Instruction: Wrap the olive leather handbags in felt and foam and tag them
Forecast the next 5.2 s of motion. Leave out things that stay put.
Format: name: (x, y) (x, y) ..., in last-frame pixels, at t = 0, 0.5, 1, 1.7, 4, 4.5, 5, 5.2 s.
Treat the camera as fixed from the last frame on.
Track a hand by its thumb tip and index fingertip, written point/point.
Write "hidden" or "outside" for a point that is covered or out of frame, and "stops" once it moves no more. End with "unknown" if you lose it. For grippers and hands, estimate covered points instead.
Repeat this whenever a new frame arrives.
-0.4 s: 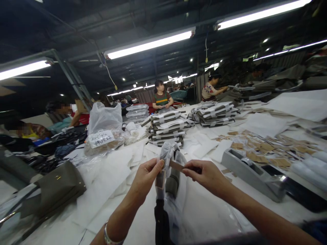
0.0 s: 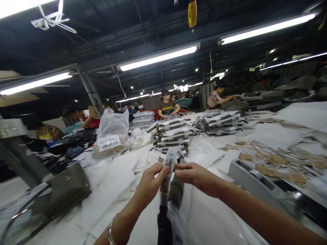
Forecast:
olive handbag wrapped in felt and foam, with coiled strap: (172, 194) (170, 198) (168, 203) (168, 206) hidden hidden (166, 200) (169, 204)
small padding strip: (172, 165) (163, 163) (172, 169) (165, 169) hidden hidden (164, 171) (170, 171)
left hand: (169, 167)/(170, 178) (170, 166)/(162, 154) (168, 167)/(162, 157) (165, 171)/(168, 168) unknown
right hand: (173, 169)/(167, 170) (170, 163)/(166, 165) (177, 165)/(169, 165) (168, 169)/(170, 172) (294, 184)/(297, 193) (296, 199)/(301, 207) (290, 214)/(286, 215) (232, 199)/(230, 204)

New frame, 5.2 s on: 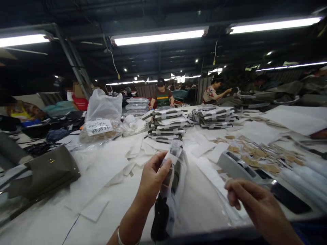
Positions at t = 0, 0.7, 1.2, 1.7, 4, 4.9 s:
olive handbag wrapped in felt and foam, with coiled strap: (169, 189) (170, 186) (173, 186) (174, 182) (165, 183) (165, 183)
small padding strip: (171, 159) (173, 159) (178, 164) (180, 166) hidden hidden
left hand: (170, 159)/(170, 153) (173, 161)/(171, 155) (178, 168)/(177, 161) (181, 168)/(179, 161) unknown
right hand: (231, 186)/(226, 190) (177, 164)/(179, 177) (180, 169)/(178, 172) (182, 168)/(176, 165) (227, 158)/(223, 156) (249, 133)/(248, 134)

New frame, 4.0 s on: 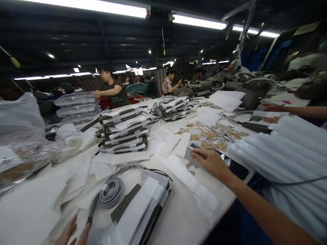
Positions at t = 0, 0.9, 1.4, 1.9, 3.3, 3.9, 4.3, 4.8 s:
olive handbag wrapped in felt and foam, with coiled strap: (134, 208) (134, 208) (134, 208) (134, 208) (134, 208) (139, 213) (144, 233) (142, 233)
white hang tag with string: hidden (207, 123) (196, 136) (169, 209) outside (114, 220) (118, 241) outside
right hand: (193, 154)/(189, 153) (204, 120)/(204, 121) (192, 127)/(193, 128) (167, 201)/(162, 172) (145, 235)/(140, 215) (101, 211)/(105, 217) (97, 227)/(101, 236) outside/(96, 239)

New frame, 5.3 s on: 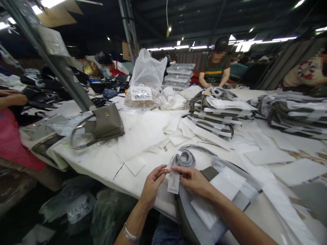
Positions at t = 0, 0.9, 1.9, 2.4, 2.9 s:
small brown cardboard piece: hidden hidden (168, 177) (164, 178) (153, 193)
left hand: (166, 173)/(165, 165) (173, 174)/(169, 159) (170, 180)/(163, 162) (167, 179)/(159, 164) (153, 195)/(145, 178)
right hand: (176, 180)/(170, 169) (174, 175)/(169, 172) (172, 185)/(167, 182) (170, 182)/(169, 184) (174, 173)/(171, 175)

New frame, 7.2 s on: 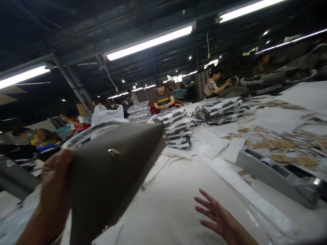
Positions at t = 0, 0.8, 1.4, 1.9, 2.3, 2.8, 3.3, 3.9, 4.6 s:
olive handbag with gold clasp: (112, 174) (197, 208) (197, 213) (195, 210) (189, 212) (191, 209) (191, 213) (192, 213) (196, 213)
white felt sheet: hidden (115, 188) (115, 188) (115, 188) (115, 188) (117, 186) (189, 210) (190, 207) (194, 206)
left hand: (89, 149)/(95, 152) outside/(187, 206) (184, 243)/(197, 223) outside/(203, 218) (203, 242)/(201, 218) (201, 240)/(199, 216) (188, 228)/(189, 215) (196, 237)/(198, 218) (204, 228)/(197, 203)
right hand: (218, 197)/(200, 191) (228, 237)/(209, 205) (229, 237)/(204, 216) (205, 219)/(197, 211) (129, 203)/(118, 192) (136, 177)/(126, 174) (211, 224)/(192, 217) (216, 230)/(192, 211) (214, 241)/(196, 206)

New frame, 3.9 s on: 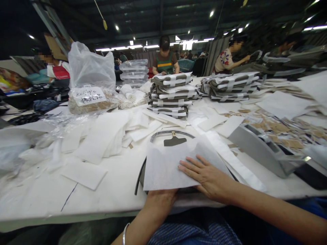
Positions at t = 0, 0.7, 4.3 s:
olive handbag with gold clasp: (176, 170) (181, 170) (176, 153)
white felt sheet: (176, 165) (181, 165) (182, 158)
left hand: (176, 187)/(182, 175) (186, 182)/(185, 163) unknown
right hand: (196, 184)/(178, 168) (193, 192)/(183, 165) (185, 152)/(190, 156)

